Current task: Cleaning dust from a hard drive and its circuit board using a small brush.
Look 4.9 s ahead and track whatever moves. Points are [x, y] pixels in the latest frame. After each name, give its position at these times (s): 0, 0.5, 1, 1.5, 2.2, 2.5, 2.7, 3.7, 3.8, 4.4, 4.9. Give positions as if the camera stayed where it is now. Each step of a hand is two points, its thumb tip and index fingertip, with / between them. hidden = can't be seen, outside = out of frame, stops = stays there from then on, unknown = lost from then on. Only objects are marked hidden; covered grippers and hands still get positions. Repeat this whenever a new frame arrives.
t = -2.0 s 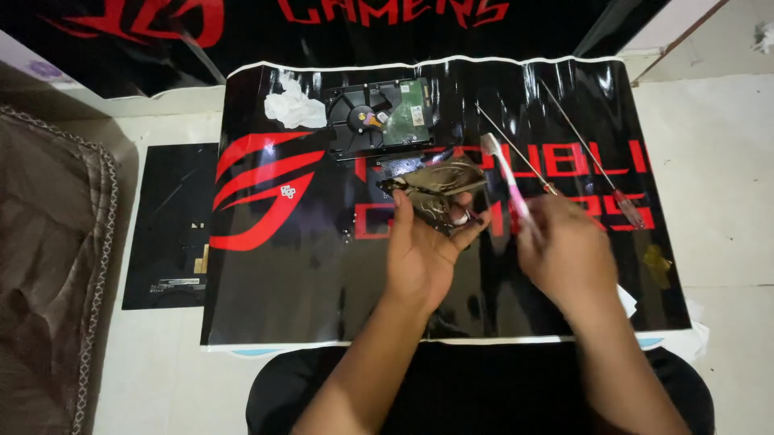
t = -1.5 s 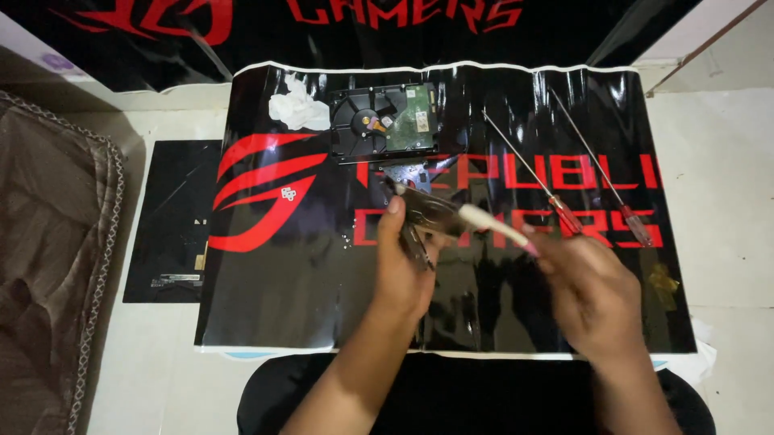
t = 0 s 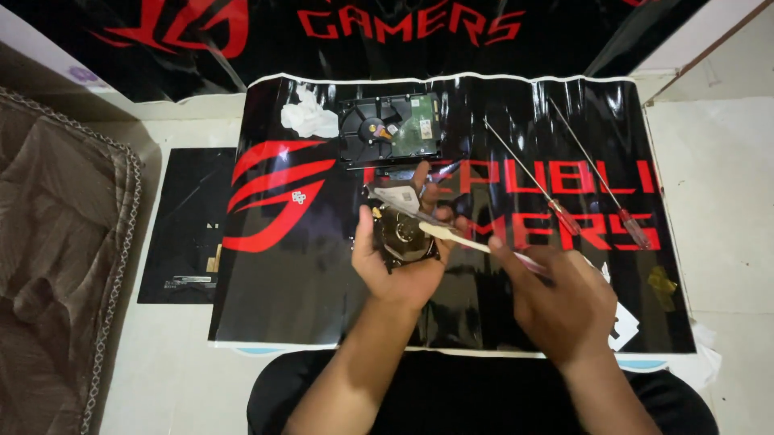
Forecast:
small laptop hard drive with white label: [408, 227] [408, 218] [426, 212] [443, 212] [432, 229] [427, 222] [409, 214] [425, 236] [424, 243] [446, 252] [449, 254]
white and pink toothbrush: [486, 249] [495, 234] [504, 223] [511, 216] [505, 236] [501, 243] [554, 202] [486, 253] stops
small crumpled white tissue: [606, 272] [606, 272] [606, 272] [606, 272] [606, 272] [606, 272] [601, 272] [578, 275] [580, 266] [476, 268] [479, 282]
left hand: [365, 206]/[421, 167] [365, 210]/[406, 191] [389, 206]/[411, 183] [400, 202]/[426, 187] [392, 204]/[427, 188] [387, 209]/[417, 189] [367, 208]/[396, 183] [390, 234]/[416, 196] [378, 228]/[418, 196] [370, 236]/[430, 190] [371, 239]/[435, 194]
right hand: [518, 259]/[498, 243] [531, 270]/[512, 239] [539, 245]/[513, 228] [543, 231]/[519, 217] [542, 244]/[515, 233] [538, 250]/[514, 236] [573, 233]/[571, 197] [579, 286]/[578, 271] [584, 272]/[586, 264] [479, 274]/[474, 272] [471, 290]/[462, 290]

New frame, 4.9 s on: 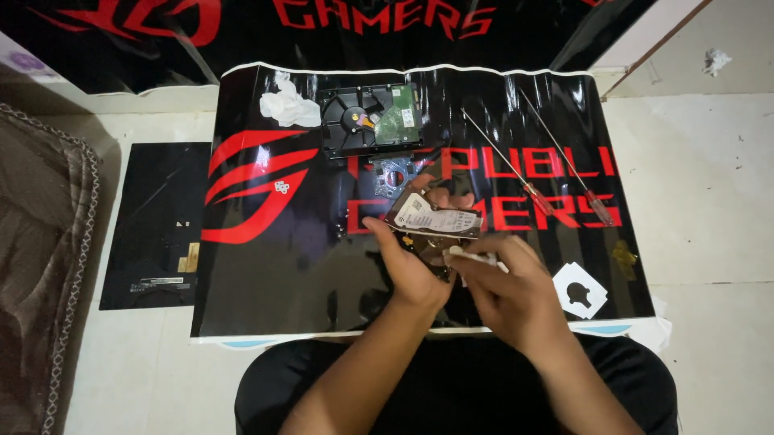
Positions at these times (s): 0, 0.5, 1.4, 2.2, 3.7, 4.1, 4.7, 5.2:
small laptop hard drive with white label: [435, 234] [434, 234] [449, 227] [454, 225] [486, 252] [484, 245] [486, 263] [488, 254]
small crumpled white tissue: [469, 255] [474, 249] [473, 249] [485, 256] [528, 267] [505, 234] [533, 262] [562, 265]
left hand: [360, 221]/[420, 177] [357, 222]/[422, 181] [378, 213]/[421, 186] [398, 191]/[424, 179] [495, 290]/[471, 215] [499, 276]/[471, 214] [494, 309]/[470, 232] [461, 276]/[477, 218]
right hand: [460, 266]/[452, 265] [462, 258]/[454, 262] [480, 248]/[466, 245] [466, 266]/[467, 244] [463, 282]/[494, 239] [481, 269]/[496, 250] [463, 308]/[477, 251] [509, 254]/[515, 231]

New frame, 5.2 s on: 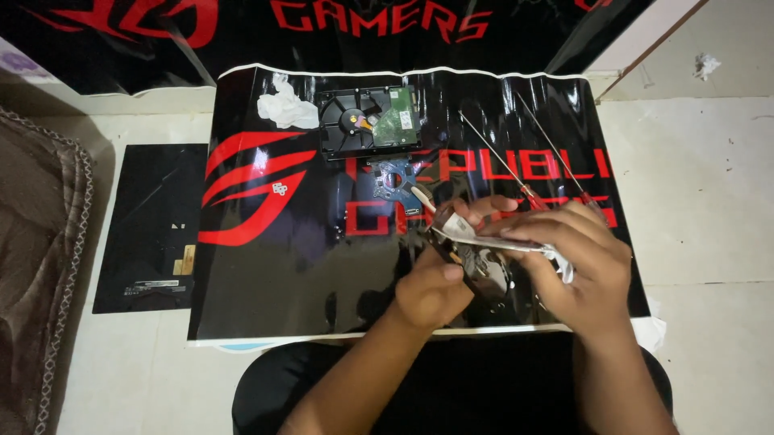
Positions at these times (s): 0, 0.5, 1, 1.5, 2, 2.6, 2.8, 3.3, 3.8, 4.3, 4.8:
small laptop hard drive with white label: [486, 255] [482, 245] [484, 249] [489, 269] [502, 271] [503, 274] [499, 271] [500, 273] [511, 294] stops
small crumpled white tissue: [560, 265] [560, 245] [571, 262] [558, 304] [554, 295] [548, 302] [541, 296] [554, 283] [566, 271] [558, 263] [558, 264]
left hand: [460, 276]/[475, 219] [448, 247]/[486, 205] [458, 270]/[483, 203] [467, 281]/[513, 193] [488, 284]/[524, 211] [490, 288]/[524, 206] [487, 286]/[524, 202] [483, 286]/[518, 221] [489, 293]/[520, 216] [481, 285]/[514, 217] [479, 287]/[507, 218]
right hand: [507, 254]/[512, 232] [507, 227]/[513, 217] [520, 246]/[521, 232] [511, 330]/[509, 275] [517, 298]/[504, 254] [519, 295]/[506, 257] [515, 289]/[501, 254] [514, 286]/[500, 257] [525, 279]/[528, 225] [518, 270]/[518, 262] [510, 269]/[505, 262]

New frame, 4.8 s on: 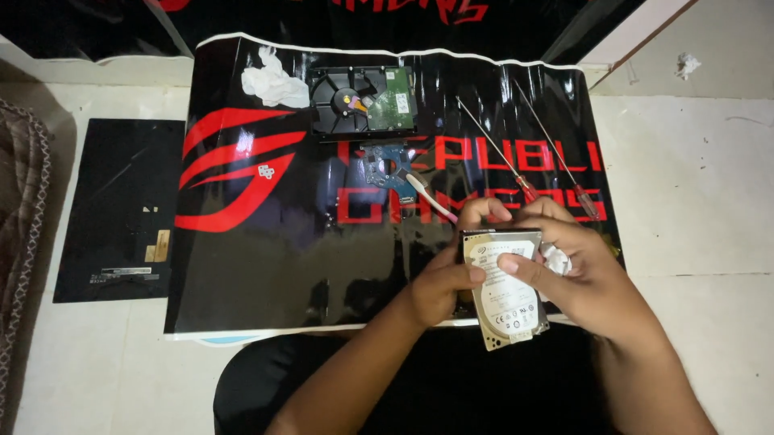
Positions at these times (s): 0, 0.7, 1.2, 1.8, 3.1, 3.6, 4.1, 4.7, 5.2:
small laptop hard drive with white label: [504, 286] [493, 273] [491, 275] [488, 267] [488, 261] [478, 240] [454, 233] [439, 245] [490, 223]
small crumpled white tissue: [556, 260] [541, 250] [554, 258] [544, 263] [541, 261] [558, 270] [503, 276] [485, 294] [516, 275]
left hand: [477, 282]/[506, 211] [472, 278]/[491, 207] [461, 286]/[486, 209] [460, 273]/[482, 207] [479, 246]/[499, 211] [446, 208]/[460, 203] [410, 184]/[418, 209] [390, 193]/[405, 209] [473, 213]/[468, 180]
right hand: [508, 264]/[502, 257] [496, 242]/[491, 246] [522, 326]/[507, 213] [497, 315]/[501, 236] [492, 307]/[498, 233] [520, 274]/[514, 249] [459, 270]/[466, 256] [450, 280]/[465, 268] [521, 225]/[508, 253]

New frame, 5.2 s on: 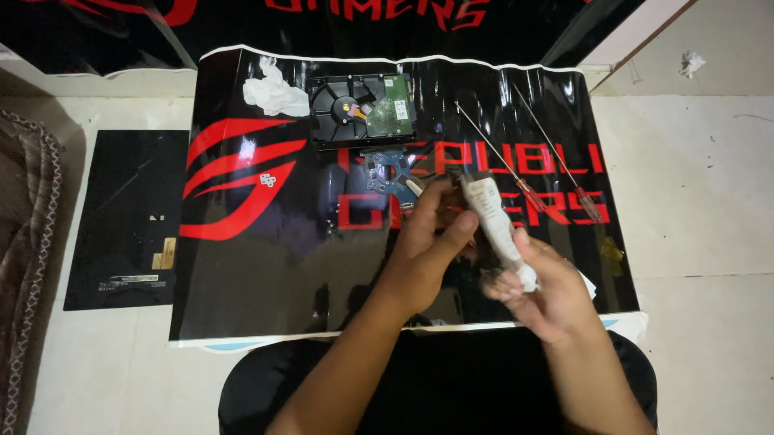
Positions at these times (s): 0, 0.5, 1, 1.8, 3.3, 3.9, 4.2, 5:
small laptop hard drive with white label: [490, 227] [471, 233] [423, 242] [407, 256] [339, 201] [333, 197] stops
white and pink toothbrush: [416, 188] [416, 188] [416, 188] [442, 212] [438, 231] [463, 242] [470, 234] [477, 224]
small crumpled white tissue: [518, 279] [508, 293] [488, 267] [474, 226] hidden hidden hidden hidden
blue circuit board: [387, 173] [387, 173] [387, 173] [387, 173] [387, 173] [406, 193] [412, 194] [425, 212]
left hand: [471, 218]/[467, 185] [468, 219]/[447, 201] [427, 243]/[404, 221] [393, 298]/[397, 226] [359, 230]/[309, 196] [411, 237]/[405, 204] [410, 229]/[415, 204] [409, 227]/[421, 212]
right hand: [522, 229]/[509, 257] [545, 235]/[485, 261] [452, 272]/[454, 247] [445, 226]/[437, 216] [453, 257]/[436, 236] [479, 273]/[468, 248] [485, 265]/[474, 236] [487, 255]/[482, 227]

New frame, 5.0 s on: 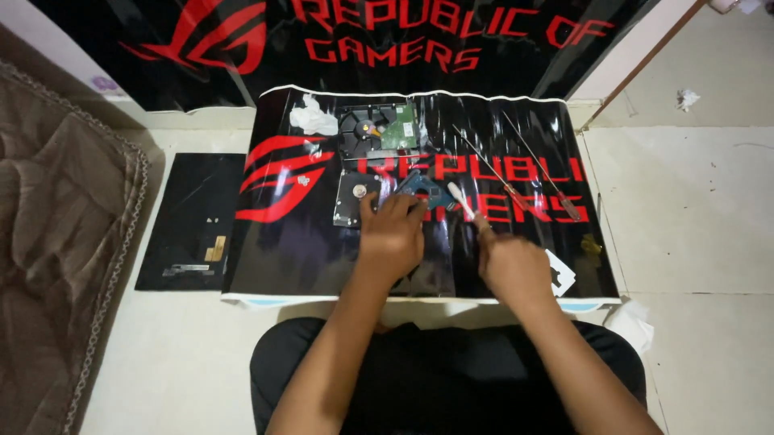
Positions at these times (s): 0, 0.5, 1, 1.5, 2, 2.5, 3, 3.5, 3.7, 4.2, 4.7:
white and pink toothbrush: [472, 214] [469, 216] [458, 211] [442, 208] [436, 200] [444, 189] [445, 192] [442, 189] [451, 186] [459, 195] [459, 195]
left hand: [417, 215]/[426, 203] [419, 224]/[425, 206] [423, 219]/[422, 211] [432, 224]/[422, 210] [432, 226]/[419, 208] [431, 224]/[420, 208] [431, 224]/[420, 209] [433, 223]/[420, 208] [432, 223]/[418, 206] [430, 225]/[418, 205] [422, 222]/[411, 201]
right hand: [484, 244]/[480, 223] [482, 248]/[477, 229] [475, 246]/[464, 222] [460, 235]/[449, 217] [455, 224]/[451, 218] [461, 224]/[452, 210] [459, 221]/[449, 209] [457, 221]/[449, 209] [465, 210]/[460, 197] [526, 347]/[530, 341] [305, 398]/[326, 341]

